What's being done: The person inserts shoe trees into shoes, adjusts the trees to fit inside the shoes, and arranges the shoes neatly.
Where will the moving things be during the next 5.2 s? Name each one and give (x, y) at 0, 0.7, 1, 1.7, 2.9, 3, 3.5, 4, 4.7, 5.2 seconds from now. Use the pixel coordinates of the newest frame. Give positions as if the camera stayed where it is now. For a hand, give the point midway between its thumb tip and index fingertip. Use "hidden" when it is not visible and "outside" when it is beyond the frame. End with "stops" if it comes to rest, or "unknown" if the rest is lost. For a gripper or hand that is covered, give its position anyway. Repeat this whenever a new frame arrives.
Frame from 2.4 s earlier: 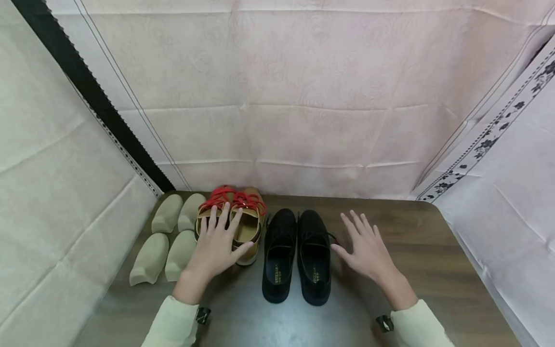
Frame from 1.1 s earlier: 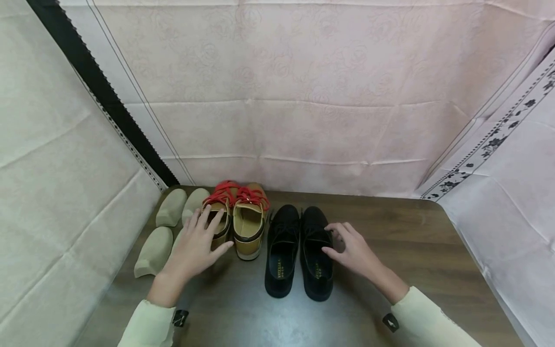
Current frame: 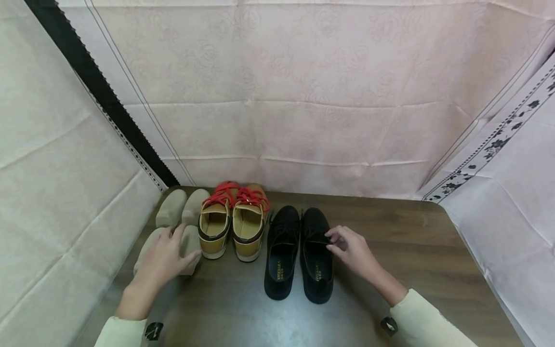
beige shoe tree: (189, 250) (189, 250) (189, 250) (189, 247) (184, 236) (184, 235) (184, 223) (188, 214) (206, 209) (226, 208)
left hand: (190, 237) (182, 251) (183, 252) (181, 254) (168, 243) (167, 241) (164, 230) (170, 220) (187, 215) (206, 213)

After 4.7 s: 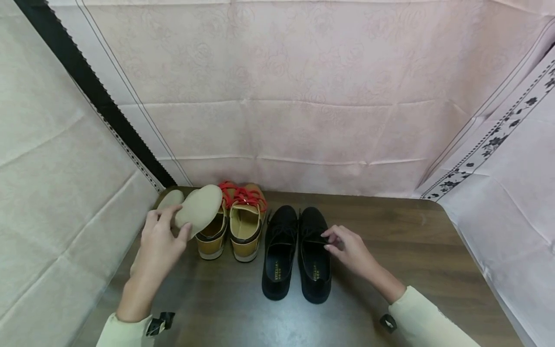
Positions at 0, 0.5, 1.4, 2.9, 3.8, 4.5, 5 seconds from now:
beige shoe tree: (198, 210) (216, 209) (247, 216) (284, 247) (298, 259) (307, 260) (315, 261)
left hand: (183, 215) (202, 214) (231, 217) (271, 241) (290, 251) (304, 255) (313, 256)

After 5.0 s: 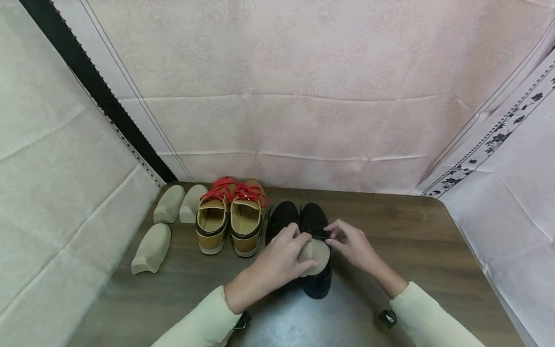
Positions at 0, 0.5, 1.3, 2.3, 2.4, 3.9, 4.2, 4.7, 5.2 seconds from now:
left hand: (313, 252) (317, 253) (318, 256) (321, 250) (321, 250) (316, 245) stops

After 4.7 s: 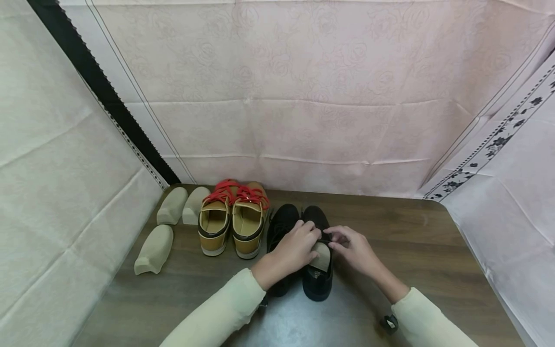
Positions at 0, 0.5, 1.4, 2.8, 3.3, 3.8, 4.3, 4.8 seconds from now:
left hand: (318, 247) (317, 243) (316, 240) (317, 239) (315, 238) (310, 232) (301, 233) (295, 237)
right hand: (325, 238) (325, 238) (325, 238) (327, 238) (328, 245) (325, 259) (320, 280) (319, 284)

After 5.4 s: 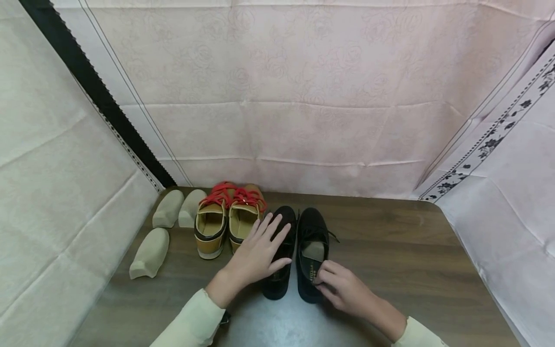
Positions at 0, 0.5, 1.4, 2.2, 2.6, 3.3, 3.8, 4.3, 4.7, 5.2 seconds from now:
beige shoe tree: (313, 251) (316, 251) (329, 248) (348, 247) (357, 246) (368, 243) (379, 240) (388, 238) (397, 234) (405, 232)
black lace-up shoe: (312, 254) (314, 255) (328, 252) (346, 250) (355, 249) (367, 246) (377, 244) (386, 241) (395, 238) (402, 236)
left hand: (288, 242) (289, 244) (294, 245) (299, 243) (307, 243) (321, 243) (326, 242) (329, 244) unknown
right hand: (314, 287) (318, 287) (332, 284) (352, 280) (361, 277) (371, 272) (380, 266) (389, 262) (397, 259) (409, 258)

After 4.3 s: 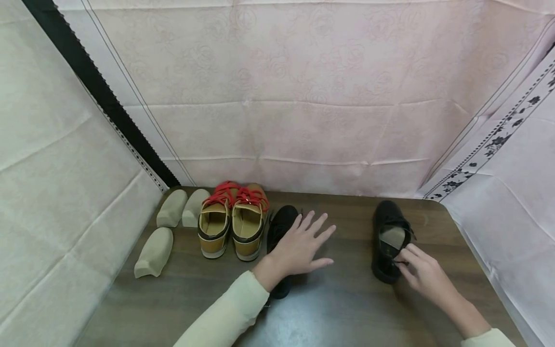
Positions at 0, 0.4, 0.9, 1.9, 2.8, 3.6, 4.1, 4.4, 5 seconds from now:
beige shoe tree: (392, 237) (401, 234) (409, 231) (426, 227) (434, 228) stops
black lace-up shoe: (390, 241) (399, 238) (406, 235) (422, 232) (428, 233) stops
right hand: (393, 262) (401, 259) (413, 257) (437, 255) (451, 259) (412, 250) (383, 249) (372, 247) (344, 249)

